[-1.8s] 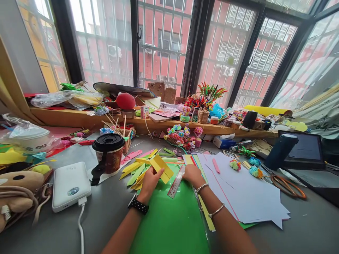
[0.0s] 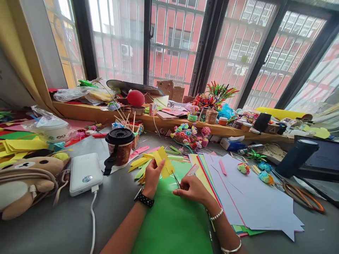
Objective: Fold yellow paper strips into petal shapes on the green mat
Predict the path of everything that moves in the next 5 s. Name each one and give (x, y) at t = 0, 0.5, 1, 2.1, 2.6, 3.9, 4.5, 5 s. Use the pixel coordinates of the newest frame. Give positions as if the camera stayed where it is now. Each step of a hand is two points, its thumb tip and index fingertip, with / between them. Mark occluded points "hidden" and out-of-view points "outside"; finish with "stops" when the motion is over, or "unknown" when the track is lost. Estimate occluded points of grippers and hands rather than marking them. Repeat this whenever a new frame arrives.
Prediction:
folded yellow paper: (164, 162) (164, 162) (164, 163) (163, 162) (164, 162) (165, 162) (166, 160) (172, 164)
small metal scissors: (177, 183) (176, 183) (177, 183) (174, 182) (174, 182) (174, 181) (185, 162) (185, 162)
left hand: (164, 159)/(163, 158) (164, 159)/(163, 157) (166, 161)/(163, 157) (167, 160)/(164, 167) (167, 161)/(164, 168) (168, 161)/(165, 167) (169, 164)/(167, 164) (169, 167)/(168, 165)
right hand: (173, 192)/(185, 193) (171, 195)/(182, 194) (173, 192)/(184, 194) (172, 191)/(183, 196) (172, 191)/(183, 195) (172, 190)/(182, 194) (188, 174)/(187, 163) (176, 181)/(181, 170)

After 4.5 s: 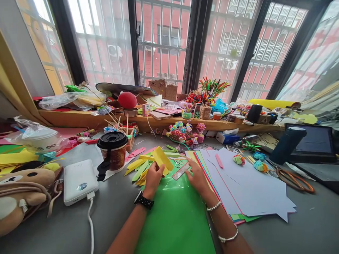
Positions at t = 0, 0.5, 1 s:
folded yellow paper: (162, 160) (169, 163) (168, 175)
left hand: (165, 164)/(164, 164) (166, 166)/(165, 165) (167, 172)/(164, 173)
right hand: (186, 171)/(184, 161) (174, 180)/(179, 168) (196, 163)/(192, 155)

